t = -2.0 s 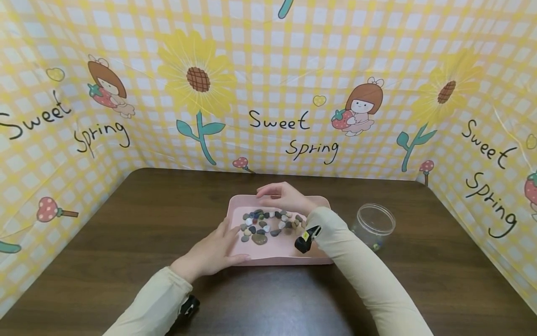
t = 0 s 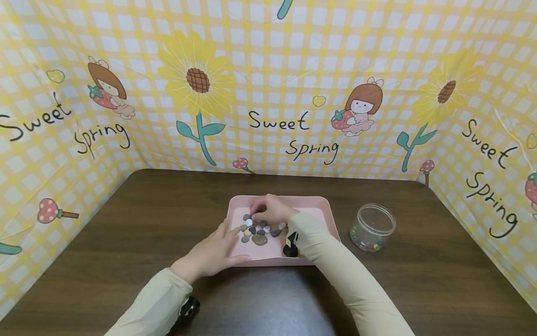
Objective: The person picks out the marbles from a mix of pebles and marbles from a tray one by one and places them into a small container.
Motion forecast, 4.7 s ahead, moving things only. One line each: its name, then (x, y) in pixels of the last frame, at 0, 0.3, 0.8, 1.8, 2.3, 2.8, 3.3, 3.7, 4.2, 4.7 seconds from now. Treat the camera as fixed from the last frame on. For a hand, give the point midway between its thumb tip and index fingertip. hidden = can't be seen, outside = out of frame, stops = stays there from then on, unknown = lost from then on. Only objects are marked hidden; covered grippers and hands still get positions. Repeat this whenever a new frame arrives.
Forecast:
blue glass marble: (253, 215) (254, 213) (258, 207) (277, 197) (290, 195) (304, 196) (319, 197) (333, 199) (346, 203) (361, 205)
right hand: (243, 216) (245, 212) (250, 206) (270, 196) (281, 195) (295, 195) (310, 197) (324, 200) (337, 203) (353, 206)

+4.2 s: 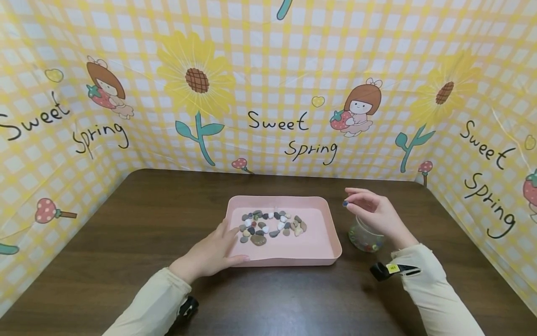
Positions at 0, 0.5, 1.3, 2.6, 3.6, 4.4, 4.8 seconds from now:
blue glass marble: (345, 203) (360, 206) (377, 211) hidden hidden hidden hidden
right hand: (336, 203) (352, 206) (366, 211) (372, 205) (296, 194) (260, 197) (253, 200)

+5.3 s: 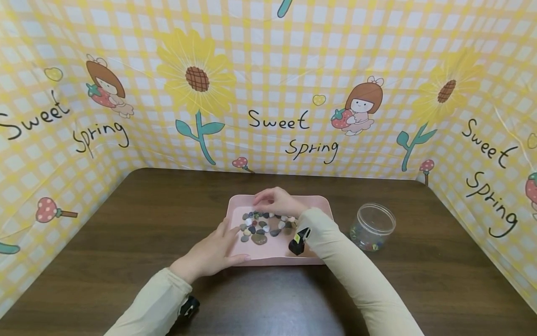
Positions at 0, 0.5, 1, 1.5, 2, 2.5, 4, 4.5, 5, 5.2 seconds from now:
dark green glass marble: (255, 217) (255, 217) (254, 217) (254, 216) (256, 211) (266, 202) (299, 197) (317, 197) (338, 201) (346, 202)
right hand: (247, 206) (243, 213) (243, 216) (245, 216) (250, 208) (258, 202) (291, 197) (308, 198) (329, 202) (337, 202)

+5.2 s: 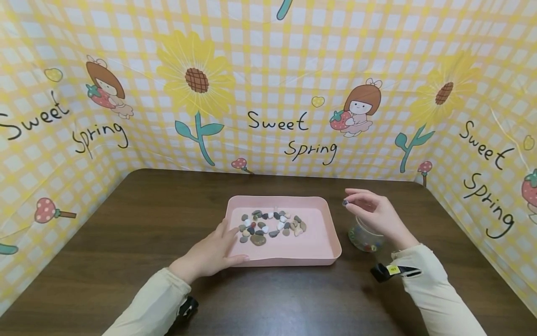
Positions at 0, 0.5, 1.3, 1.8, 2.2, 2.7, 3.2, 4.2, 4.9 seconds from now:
dark green glass marble: (345, 203) (362, 206) (368, 211) hidden hidden hidden hidden hidden hidden
right hand: (336, 203) (352, 206) (357, 212) (354, 214) (349, 203) (309, 197) (275, 199) (250, 208) (246, 217)

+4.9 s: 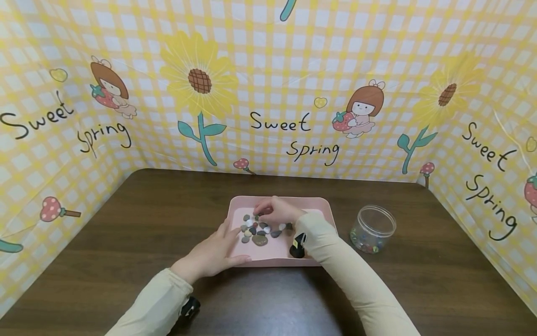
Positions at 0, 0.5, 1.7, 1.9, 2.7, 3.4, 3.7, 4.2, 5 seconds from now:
yellow-green glass marble: (258, 218) (257, 219) (268, 205) (271, 205) (283, 203) (299, 203) (309, 202) (329, 203) (355, 209)
right hand: (248, 217) (248, 218) (259, 204) (260, 203) (273, 201) (290, 201) (299, 201) (319, 203) (346, 207)

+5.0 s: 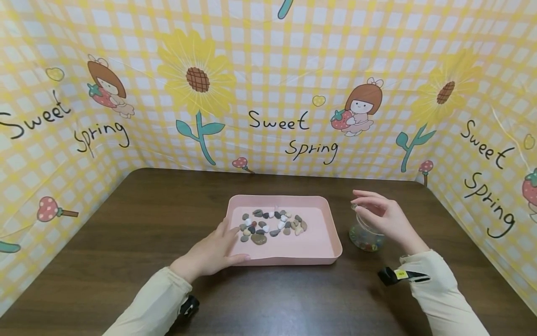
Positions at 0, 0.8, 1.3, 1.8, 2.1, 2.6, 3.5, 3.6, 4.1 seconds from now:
yellow-green glass marble: (353, 207) (377, 214) (383, 215) hidden hidden hidden hidden hidden hidden
right hand: (344, 206) (367, 212) (374, 214) (378, 213) (375, 207) (329, 194) (265, 199) (261, 201) (253, 204)

